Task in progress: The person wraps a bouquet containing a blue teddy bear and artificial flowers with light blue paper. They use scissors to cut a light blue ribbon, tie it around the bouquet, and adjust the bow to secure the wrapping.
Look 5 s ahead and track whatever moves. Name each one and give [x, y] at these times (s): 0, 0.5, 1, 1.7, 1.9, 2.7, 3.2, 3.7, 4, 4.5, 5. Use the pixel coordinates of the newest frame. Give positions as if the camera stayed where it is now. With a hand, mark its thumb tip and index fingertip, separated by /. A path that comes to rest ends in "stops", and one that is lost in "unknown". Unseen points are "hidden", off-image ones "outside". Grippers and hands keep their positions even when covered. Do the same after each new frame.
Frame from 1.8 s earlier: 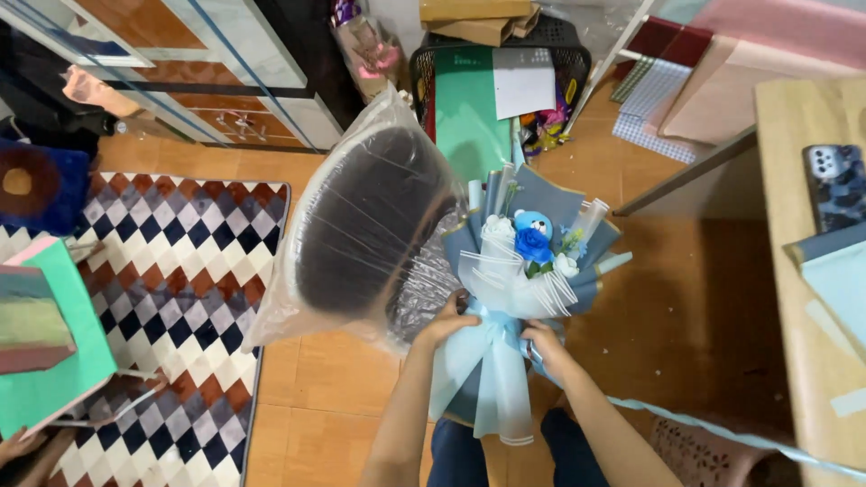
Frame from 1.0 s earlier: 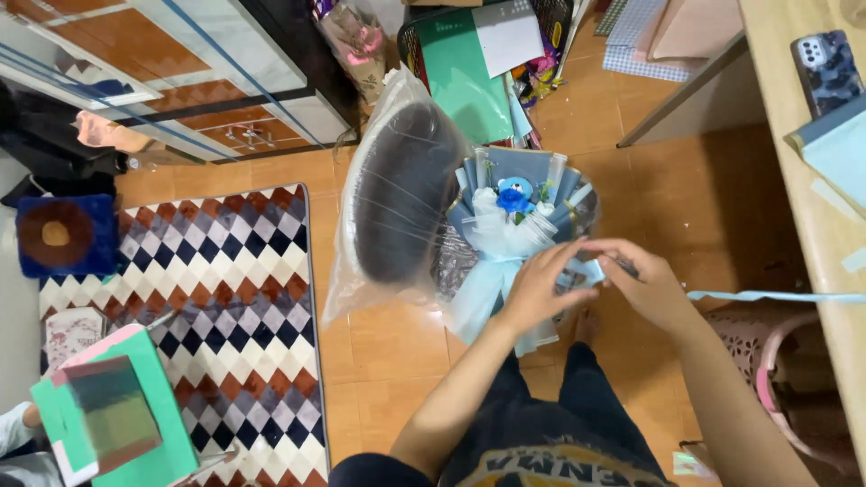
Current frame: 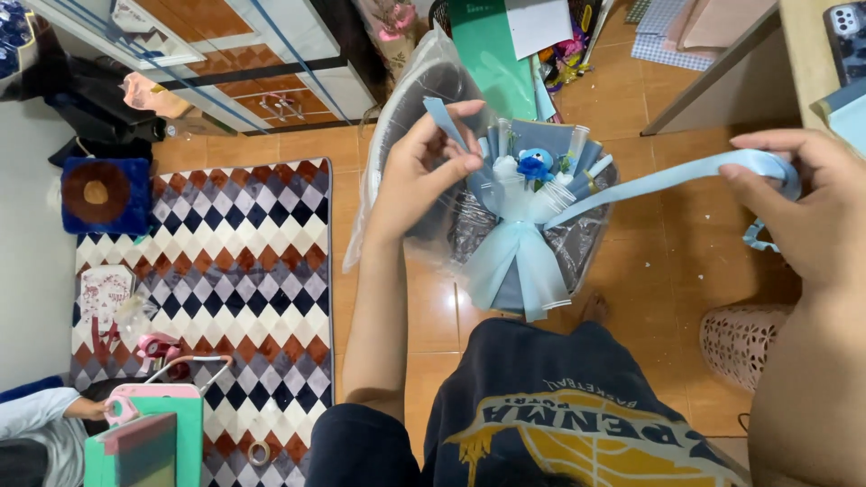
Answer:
light blue ribbon: [636, 187] [607, 188] [616, 180] [632, 133] [611, 147] [630, 140] [670, 145] [691, 141] [699, 153] [761, 210] [794, 173]
left hand: [480, 157]/[479, 108] [571, 191]/[583, 92] [561, 127]/[579, 115] [620, 150]/[622, 139] [614, 128]/[641, 97] [622, 135]/[637, 121] [645, 153]/[638, 154] [676, 155]/[679, 140] [683, 160]/[685, 149] [754, 197]/[770, 177] [799, 167]/[818, 152]
right hand: [725, 166]/[740, 145] [679, 143]/[649, 117] [649, 138]/[635, 118] [631, 132]/[612, 100] [639, 123]/[613, 98] [693, 153]/[667, 137] [737, 109]/[715, 80] [758, 93]/[724, 75] [754, 124]/[758, 97] outside outside

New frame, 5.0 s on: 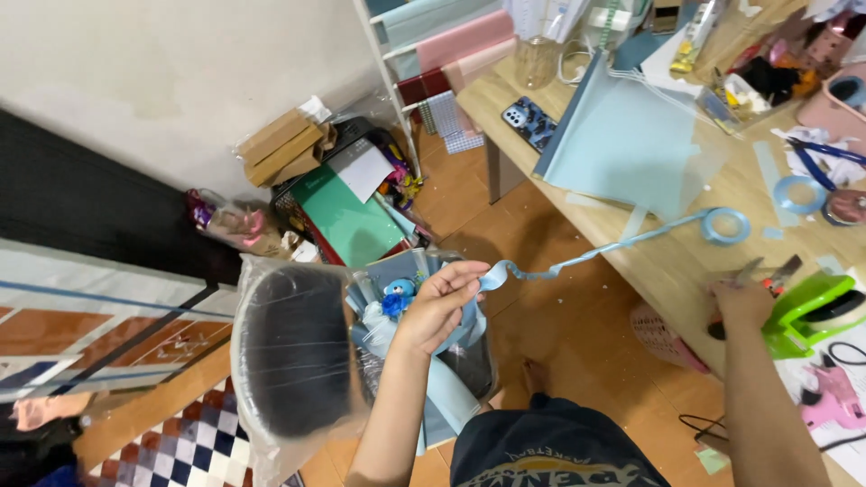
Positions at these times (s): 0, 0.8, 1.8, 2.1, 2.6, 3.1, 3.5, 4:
light blue ribbon: [480, 291] [469, 303] [479, 308] [486, 312] [501, 299] [506, 302] [506, 304] [500, 309]
pink scissors: [740, 279] [520, 344] [521, 343] [523, 350] [552, 339] [546, 337] [547, 336] [556, 335]
left hand: [479, 288]/[486, 268] [462, 306]/[468, 283] [484, 313]/[487, 266] [489, 318]/[504, 296] [499, 303]/[502, 296] [508, 308]/[508, 290] [514, 307]/[517, 297] [521, 310]/[519, 306]
right hand: [706, 283]/[726, 287] [525, 348]/[497, 334] [533, 357]/[511, 342] [536, 367]/[511, 351] [564, 355]/[534, 337] [556, 351]/[528, 331] [558, 352]/[531, 333] [568, 351]/[542, 341]

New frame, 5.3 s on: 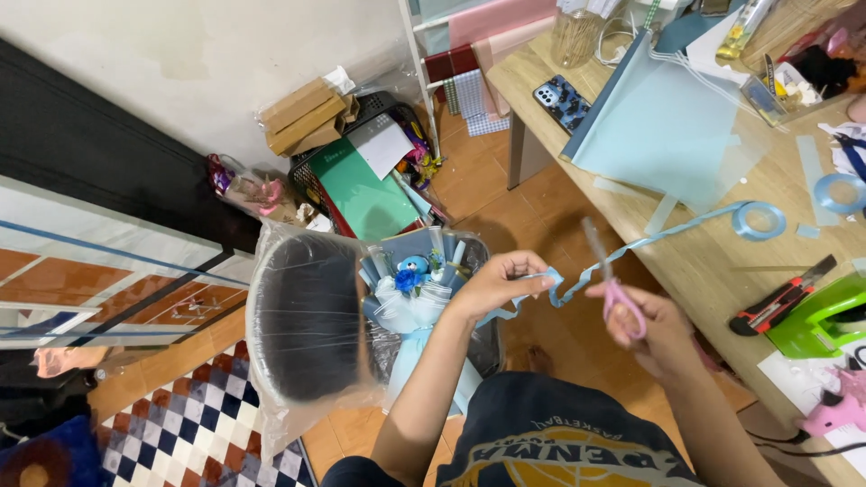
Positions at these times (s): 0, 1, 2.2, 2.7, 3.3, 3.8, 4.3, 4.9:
light blue ribbon: [521, 298] [566, 259] [541, 255] [484, 303] [345, 365] [278, 388] [295, 389] [295, 355]
pink scissors: [613, 287] [757, 264] [741, 285] [741, 285] hidden hidden hidden hidden
left hand: [553, 286]/[554, 279] [581, 251]/[579, 251] [555, 249]/[552, 247] [381, 269]/[374, 254] [130, 366]/[135, 336] [239, 381]/[237, 355] [276, 361]/[269, 336] [244, 334]/[272, 284]
right hand: [612, 307]/[594, 293] [750, 283]/[755, 285] [614, 260]/[615, 226] [549, 239]/[536, 230] [420, 263]/[411, 262] [287, 357]/[304, 366] [295, 342]/[290, 321] [302, 328]/[308, 329]

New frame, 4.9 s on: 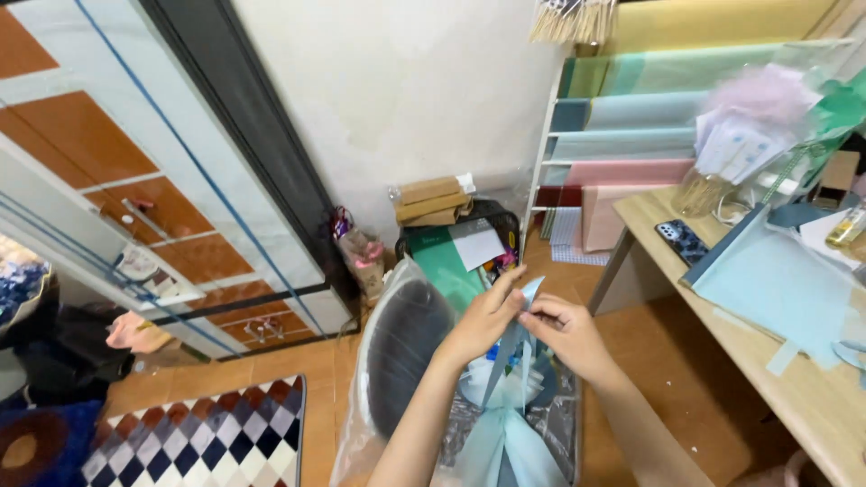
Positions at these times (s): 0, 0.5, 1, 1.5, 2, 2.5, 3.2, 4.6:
light blue ribbon: [521, 331] [522, 316] [511, 309] [518, 317] [503, 321] [513, 359] [495, 415] [498, 409]
left hand: [523, 286]/[529, 265] [528, 325]/[517, 322] [525, 304]/[522, 310] [517, 310]/[512, 320] [475, 303]/[472, 311] [368, 340]/[370, 342] [456, 397]/[442, 374] [479, 400]/[479, 402]
right hand: [521, 316]/[522, 320] [524, 298]/[526, 303] [528, 342]/[521, 343] [521, 346]/[537, 301] [542, 334]/[539, 331] [659, 355]/[654, 353] [565, 429]/[566, 415] [519, 416]/[530, 403]

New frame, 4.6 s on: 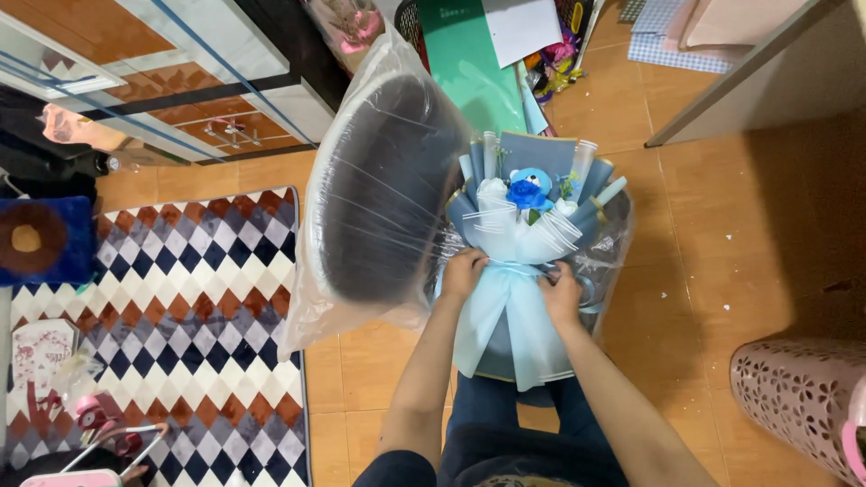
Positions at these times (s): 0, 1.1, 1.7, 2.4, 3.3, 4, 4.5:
blue teddy bear bouquet: [521, 254] [522, 265] [526, 263] [619, 285] outside outside outside
light blue ribbon: [511, 268] [507, 278] [517, 279] [616, 311] outside outside outside
left hand: [489, 258]/[489, 259] [421, 251]/[422, 253] [484, 269]/[465, 255] [590, 310]/[571, 283] outside outside outside
right hand: [538, 277]/[556, 262] [568, 286]/[581, 294] [546, 282]/[558, 276] [653, 322]/[658, 308] outside outside outside

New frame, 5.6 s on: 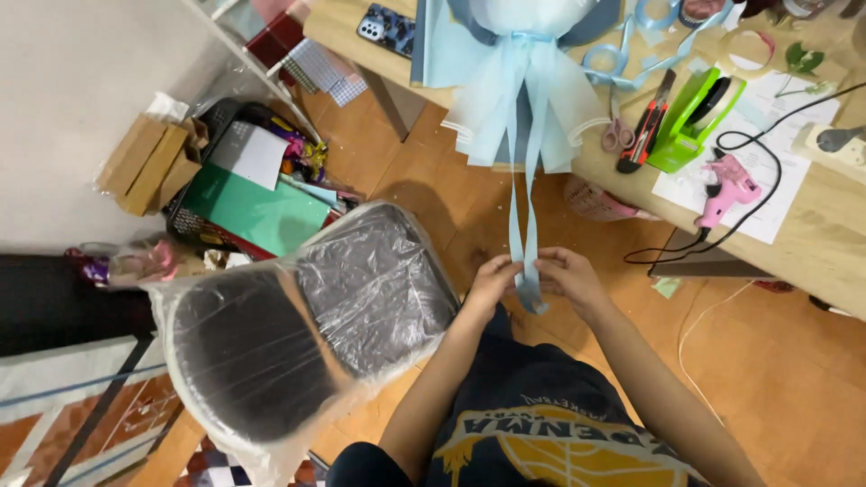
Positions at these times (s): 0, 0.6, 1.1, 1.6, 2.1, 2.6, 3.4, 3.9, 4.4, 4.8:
blue teddy bear bouquet: [528, 47] [528, 47] [528, 47] [528, 47] [532, 63] [533, 46] [535, 27] [538, 36] stops
light blue ribbon: [524, 176] [512, 228] [525, 171] [521, 39] [523, 63] [526, 45] [526, 33] [526, 48] [535, 43] [537, 48]
left hand: [526, 260]/[524, 257] [504, 327]/[503, 314] [453, 212]/[451, 193] [454, 63]/[450, 43] [492, 54]/[493, 66] [503, 22]/[503, 53] outside/[499, 41] [500, 22]/[499, 35] [489, 33]/[487, 49] [512, 129]/[512, 131]
right hand: [535, 263]/[537, 251] [546, 311]/[548, 300] [542, 331]/[548, 329] [557, 52]/[556, 47] [556, 49]/[558, 51] [555, 41]/[558, 39] [550, 32]/[551, 35] [551, 62]/[556, 65] [583, 45]/[585, 38] [565, 120]/[559, 120]

